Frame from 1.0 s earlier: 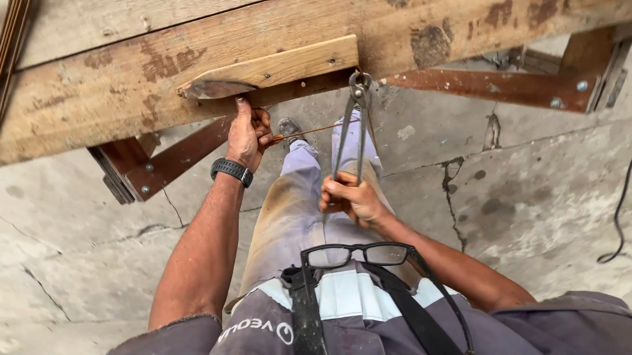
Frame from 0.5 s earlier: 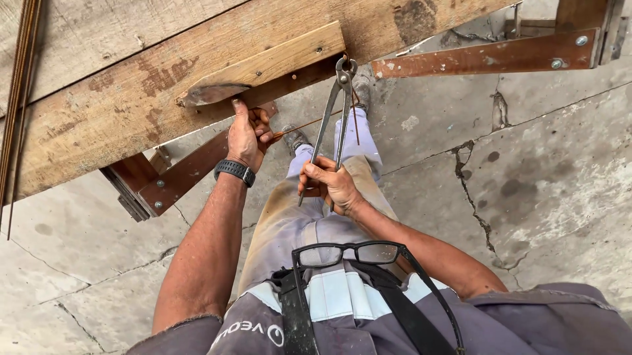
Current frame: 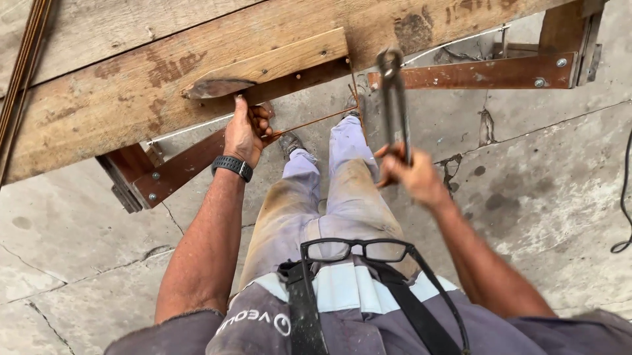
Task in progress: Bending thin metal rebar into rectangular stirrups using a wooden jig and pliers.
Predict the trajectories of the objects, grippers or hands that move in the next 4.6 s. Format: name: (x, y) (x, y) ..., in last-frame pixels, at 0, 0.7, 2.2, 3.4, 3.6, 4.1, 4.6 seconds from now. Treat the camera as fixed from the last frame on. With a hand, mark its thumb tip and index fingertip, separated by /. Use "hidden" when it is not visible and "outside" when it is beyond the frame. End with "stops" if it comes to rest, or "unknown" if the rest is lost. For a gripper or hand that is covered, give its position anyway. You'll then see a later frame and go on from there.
long steel pincer pliers: (394, 110) (380, 47) (386, 15) (421, 67) (414, 78) (343, 122) (341, 120)
thin rusty rebar stirrup: (321, 118) (308, 155) (337, 121) (334, 116) (335, 115) (338, 119) (335, 123)
left hand: (234, 96)/(264, 112) (249, 146)/(274, 139) (296, 82)/(311, 98) (292, 85)/(308, 103) (294, 83)/(309, 102) (299, 80)/(324, 100) (313, 111)/(327, 131)
right hand: (384, 161)/(378, 153) (386, 129)/(385, 116) (409, 53)/(420, 59) (446, 72)/(448, 93) (442, 109)/(460, 108) (313, 166)/(317, 164) (319, 161)/(315, 156)

